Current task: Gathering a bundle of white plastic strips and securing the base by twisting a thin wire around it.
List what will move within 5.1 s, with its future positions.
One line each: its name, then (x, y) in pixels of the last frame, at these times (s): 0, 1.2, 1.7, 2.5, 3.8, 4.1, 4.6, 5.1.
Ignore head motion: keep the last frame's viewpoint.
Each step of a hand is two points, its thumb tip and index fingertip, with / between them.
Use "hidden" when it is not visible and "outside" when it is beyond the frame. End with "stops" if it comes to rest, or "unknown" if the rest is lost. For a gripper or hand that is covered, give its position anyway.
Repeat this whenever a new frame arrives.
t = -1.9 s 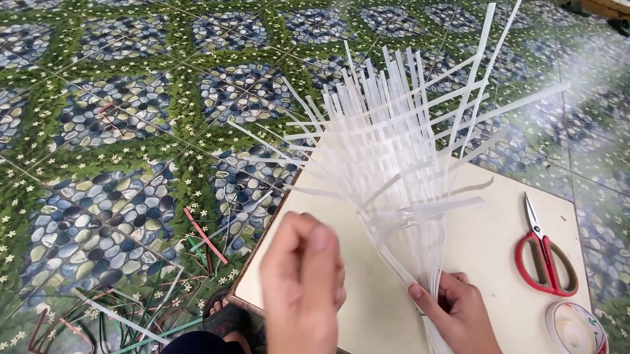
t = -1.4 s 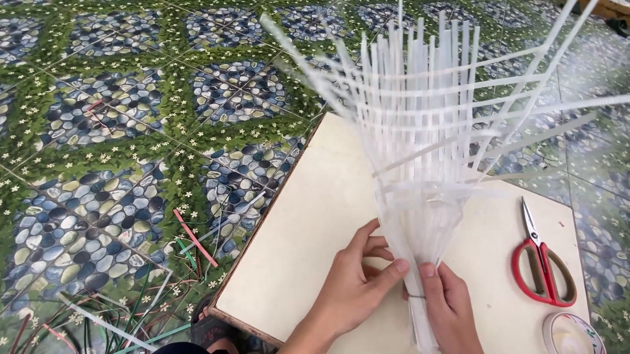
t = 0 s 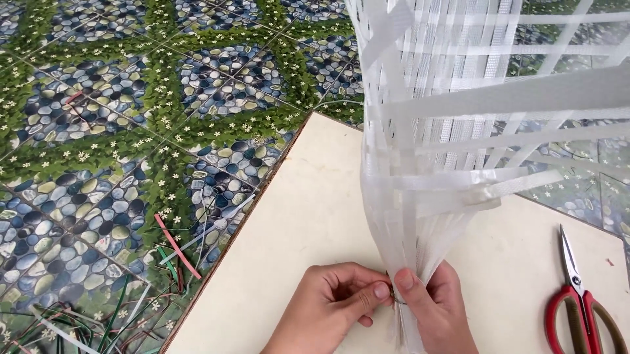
thin binding wire: (399, 299) (403, 296) (402, 299) (394, 294) (407, 301) (410, 304) (411, 310) (413, 297)
left hand: (386, 286)/(393, 287) (388, 288)/(395, 287) (383, 288)/(387, 292) (385, 280)/(388, 294) (390, 285)/(396, 293) (395, 290)/(398, 296) (398, 300)/(397, 303) (397, 296)/(395, 291)
right hand: (402, 271)/(395, 284) (411, 262)/(395, 270) (409, 263)/(396, 276) (402, 268)/(397, 280) (419, 269)/(396, 268) (427, 268)/(401, 265) (426, 274)/(399, 272) (432, 260)/(408, 253)

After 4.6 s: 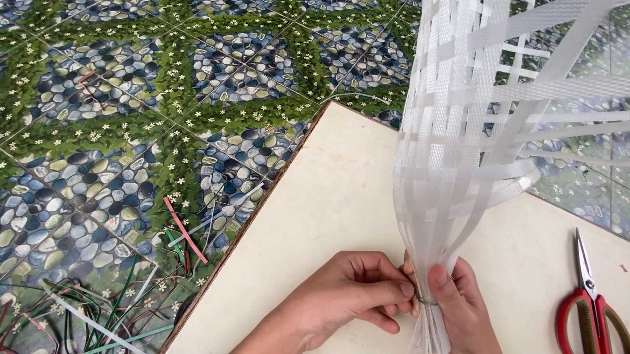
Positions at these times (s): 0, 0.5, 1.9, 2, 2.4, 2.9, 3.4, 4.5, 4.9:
thin binding wire: (425, 301) (428, 288) (427, 286) (426, 286) (423, 294) (427, 292) (433, 298) stops
left hand: (412, 290)/(411, 293) (412, 286)/(410, 281) (405, 280)/(416, 285) (411, 284)/(412, 282) (416, 279)/(408, 285) (416, 287)/(408, 291) (420, 295)/(411, 286) (421, 299)/(426, 292) (422, 299)/(417, 308)
right hand: (438, 268)/(411, 265) (445, 255)/(420, 247) (439, 251)/(413, 250) (441, 251)/(413, 250) (434, 259)/(411, 257) (436, 255)/(411, 255) (442, 255)/(415, 257) (453, 255)/(418, 260) (447, 260)/(418, 265)

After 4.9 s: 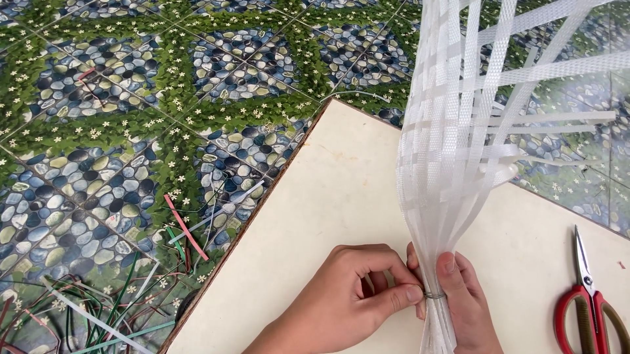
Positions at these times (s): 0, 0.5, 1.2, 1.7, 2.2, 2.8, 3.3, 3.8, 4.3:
woven bundle of white plastic strips: (449, 143) (445, 146) (463, 143) (452, 144) (451, 145) (449, 147) (465, 145) stops
left hand: (422, 291)/(418, 300) (408, 287)/(407, 297) (415, 281)/(419, 274) (414, 291)/(417, 284) (408, 291)/(417, 291) (407, 288)/(426, 295) (414, 279)/(425, 282) (408, 284)/(419, 288) (411, 281)/(408, 290)
right hand: (447, 254)/(418, 260) (435, 263)/(406, 265) (458, 247)/(416, 253) (448, 250)/(413, 257) (444, 252)/(412, 251) (444, 253)/(418, 267) (455, 247)/(417, 254) (447, 251)/(411, 253) (442, 251)/(408, 259)

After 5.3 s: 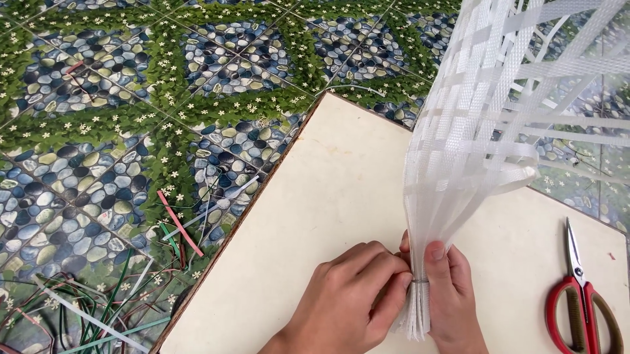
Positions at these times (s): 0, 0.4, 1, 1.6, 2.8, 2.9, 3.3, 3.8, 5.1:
woven bundle of white plastic strips: (465, 138) (470, 141) (470, 142) (478, 137) (470, 135) (471, 135) (472, 137) (473, 138) (516, 157)
thin binding wire: (419, 280) (419, 279) (418, 279) (426, 273) (432, 277) (432, 278) (434, 279) (435, 279) (411, 270)
left hand: (406, 277)/(403, 278) (405, 271)/(403, 279) (402, 264)/(399, 279) (408, 278)/(414, 264) (414, 273)/(417, 270) (415, 274)/(418, 272) (418, 271)/(422, 273) (411, 271)/(425, 278) (407, 277)/(402, 284)
right hand: (435, 244)/(403, 248) (437, 242)/(404, 250) (435, 242)/(403, 246) (453, 236)/(414, 245) (459, 237)/(416, 241) (456, 238)/(417, 236) (458, 238)/(417, 240) (460, 238)/(413, 241) (435, 247)/(406, 235)

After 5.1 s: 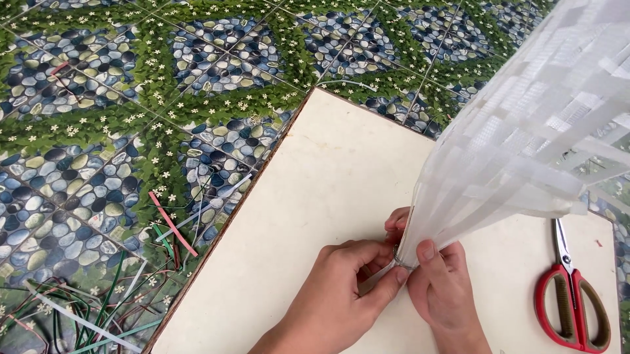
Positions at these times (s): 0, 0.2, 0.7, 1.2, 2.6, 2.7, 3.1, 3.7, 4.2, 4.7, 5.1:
woven bundle of white plastic strips: (502, 148) (511, 159) (520, 158) (516, 160) (507, 156) (508, 156) (530, 162) (530, 170) (532, 169) (536, 171) (522, 175)
thin binding wire: (403, 264) (404, 273) (415, 282) (411, 285) (425, 278) (426, 278) (418, 273) (410, 275) (411, 271) (416, 292) (417, 289)
left hand: (398, 270)/(394, 277) (395, 280)/(388, 296) (408, 291)/(412, 296) (413, 299)/(399, 304) (403, 326)/(430, 296) (403, 325)/(431, 304) (430, 309)/(394, 276) (411, 285)/(399, 288) (413, 278)/(406, 283) (418, 301)/(414, 320) (417, 295)/(415, 309)
right hand: (425, 240)/(398, 228) (450, 253)/(419, 198) (448, 220)/(427, 207) (437, 221)/(422, 216) (432, 206)/(430, 230) (434, 206)/(430, 231) (443, 212)/(428, 242) (440, 225)/(419, 227) (441, 225)/(416, 257) (502, 251)/(438, 204) (440, 243)/(437, 212)

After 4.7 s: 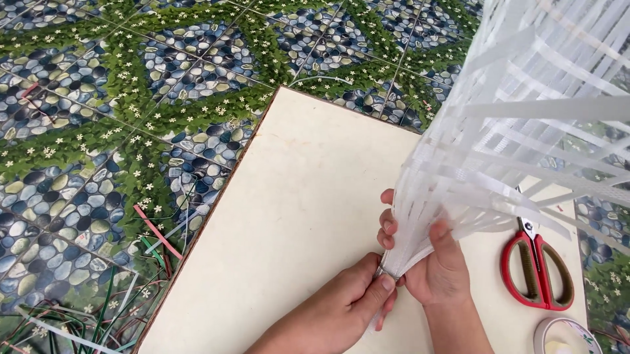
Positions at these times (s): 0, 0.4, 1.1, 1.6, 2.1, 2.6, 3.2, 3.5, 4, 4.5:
woven bundle of white plastic strips: (484, 148) (473, 152) (483, 154) (482, 152) (480, 152) (475, 148) (478, 148) (477, 149) (468, 143) (464, 137)
thin binding wire: (388, 271) (390, 269) (388, 270) (385, 267) (385, 263) (387, 258) stops
left hand: (391, 279)/(389, 298) (391, 274)/(392, 288) (396, 291)/(370, 295) (387, 281)/(371, 281) (390, 272)/(376, 275) (392, 270)/(381, 270) (393, 268)/(380, 268) (393, 267)/(379, 268) (390, 266)/(377, 266) (395, 272)/(380, 274)
right hand: (457, 224)/(404, 187) (404, 223)/(402, 195) (417, 218)/(412, 202) (405, 210)/(418, 204) (398, 212)/(414, 214) (395, 213)/(413, 216) (397, 212)/(411, 219) (397, 211)/(407, 222) (396, 212)/(403, 210) (399, 211)/(398, 184)

